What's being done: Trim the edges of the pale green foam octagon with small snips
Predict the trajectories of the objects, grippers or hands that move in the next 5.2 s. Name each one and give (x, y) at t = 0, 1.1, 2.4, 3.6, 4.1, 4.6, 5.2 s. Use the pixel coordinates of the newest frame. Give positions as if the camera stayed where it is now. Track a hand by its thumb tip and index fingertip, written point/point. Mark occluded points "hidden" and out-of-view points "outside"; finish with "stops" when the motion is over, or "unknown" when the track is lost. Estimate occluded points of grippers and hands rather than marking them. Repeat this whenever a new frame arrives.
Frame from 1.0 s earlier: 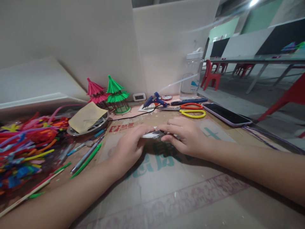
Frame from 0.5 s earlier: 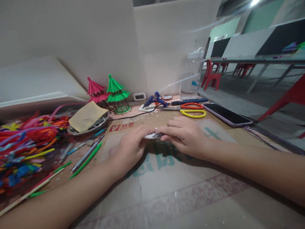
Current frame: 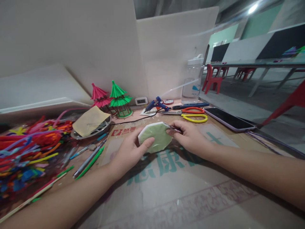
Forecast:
pale green foam octagon: (155, 137) (153, 137) (153, 134) (152, 134) (150, 133) (151, 135) (152, 135)
small metal snips: (174, 129) (166, 129) (171, 126) (171, 123) (169, 128) (168, 131) (174, 128)
left hand: (154, 137)/(154, 131) (148, 143)/(152, 140) (147, 139)/(150, 137) (147, 138)/(150, 137) (146, 137)/(150, 134) (145, 138)/(150, 133) (150, 134)/(148, 128)
right hand: (167, 131)/(168, 134) (167, 133)/(164, 128) (169, 130)/(165, 125) (171, 126)/(165, 121) (169, 130)/(165, 126) (169, 134)/(164, 131) (166, 130)/(167, 132)

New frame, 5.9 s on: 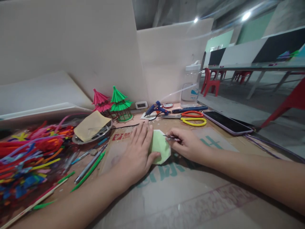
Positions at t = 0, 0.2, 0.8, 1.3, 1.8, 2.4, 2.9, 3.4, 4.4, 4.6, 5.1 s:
pale green foam octagon: (159, 147) (159, 147) (146, 143) (151, 134) (155, 141) (152, 140) (152, 142) (151, 140) (153, 140) (153, 141) (153, 138)
small metal snips: (172, 138) (173, 134) (176, 136) (179, 138) (174, 131) (165, 136) (164, 140) (167, 137) (174, 132) (174, 133) (170, 126)
left hand: (159, 152)/(156, 127) (156, 150)/(158, 133) (143, 134)/(141, 128) (148, 134)/(146, 131) (149, 143)/(149, 140) (144, 145)/(150, 139) (144, 144)/(148, 141) (144, 144)/(147, 140) (149, 140)/(148, 138) (149, 139)/(148, 137) (152, 142)/(151, 138)
right hand: (169, 140)/(170, 143) (169, 138)/(171, 141) (173, 177)/(172, 173) (167, 141)/(170, 143) (169, 136)/(165, 132) (169, 139)/(162, 136) (169, 141)/(162, 140) (169, 140)/(163, 137) (168, 134)/(165, 129) (167, 136)/(164, 135) (172, 130)/(166, 125)

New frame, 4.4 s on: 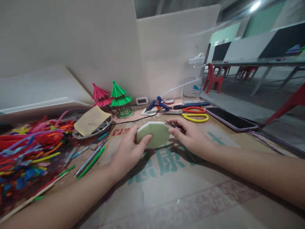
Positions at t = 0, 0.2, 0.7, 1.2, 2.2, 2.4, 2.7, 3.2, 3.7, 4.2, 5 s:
pale green foam octagon: (153, 135) (153, 136) (153, 133) (155, 137) (156, 138) (155, 137) (156, 138) (158, 140) (157, 139) (156, 139) (153, 134)
small metal snips: (174, 127) (174, 128) (171, 120) (169, 125) (171, 127) (170, 124) (169, 128) stops
left hand: (149, 135)/(148, 133) (148, 133)/(148, 131) (152, 137)/(151, 133) (153, 140)/(152, 137) (154, 141)/(153, 137) (153, 140)/(152, 135) (153, 143)/(153, 140) (154, 145)/(154, 143) (154, 143)/(154, 142) (153, 145)/(152, 145) (151, 138)/(153, 135)
right hand: (169, 129)/(166, 124) (167, 131)/(164, 130) (172, 124)/(166, 120) (170, 129)/(165, 124) (172, 128)/(166, 127) (173, 128)/(167, 124) (170, 131)/(165, 127) (171, 133)/(165, 129) (172, 129)/(165, 129) (169, 134)/(164, 131) (171, 133)/(165, 128)

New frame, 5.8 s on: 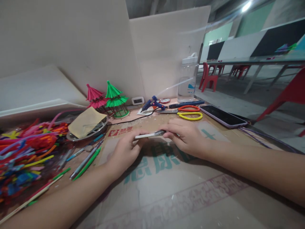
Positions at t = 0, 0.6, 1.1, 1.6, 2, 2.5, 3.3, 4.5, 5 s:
small metal snips: (162, 132) (163, 129) (161, 134) (162, 130) (160, 135) (159, 136) (164, 125) (164, 126) (162, 133)
right hand: (164, 134)/(159, 132) (165, 132)/(160, 129) (165, 136)/(158, 133) (165, 132)/(159, 129) (163, 138)/(157, 134) (164, 138)/(157, 134) (166, 126)/(160, 124) (166, 128)/(161, 126) (164, 135)/(159, 131)

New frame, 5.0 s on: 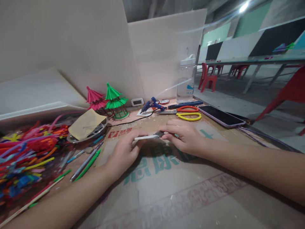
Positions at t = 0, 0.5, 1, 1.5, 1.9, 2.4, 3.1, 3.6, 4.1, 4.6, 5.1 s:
small metal snips: (161, 134) (160, 133) (164, 126) (161, 130) (161, 130) (163, 127) (162, 130) (162, 128) (162, 130) (164, 124) (162, 128)
right hand: (163, 136)/(158, 132) (163, 134)/(158, 132) (165, 128)/(159, 125) (163, 132)/(158, 130) (163, 132)/(158, 129) (164, 128)/(159, 126) (163, 132)/(159, 130) (164, 129)/(159, 127) (163, 132)/(159, 130) (166, 125)/(159, 124) (164, 129)/(159, 127)

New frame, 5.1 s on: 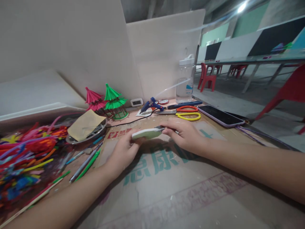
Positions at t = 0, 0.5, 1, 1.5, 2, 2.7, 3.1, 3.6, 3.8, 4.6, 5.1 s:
small metal snips: (162, 128) (162, 128) (162, 128) (165, 126) (165, 129) (165, 124) (164, 129) (164, 130) (165, 126) (161, 135) (163, 130)
right hand: (163, 129)/(158, 128) (163, 129)/(158, 127) (163, 129)/(158, 128) (163, 128)/(160, 125) (162, 132)/(160, 131) (164, 127)/(161, 124) (163, 131)/(160, 131) (163, 131)/(160, 132) (163, 129)/(161, 127) (161, 137)/(159, 135) (163, 134)/(160, 132)

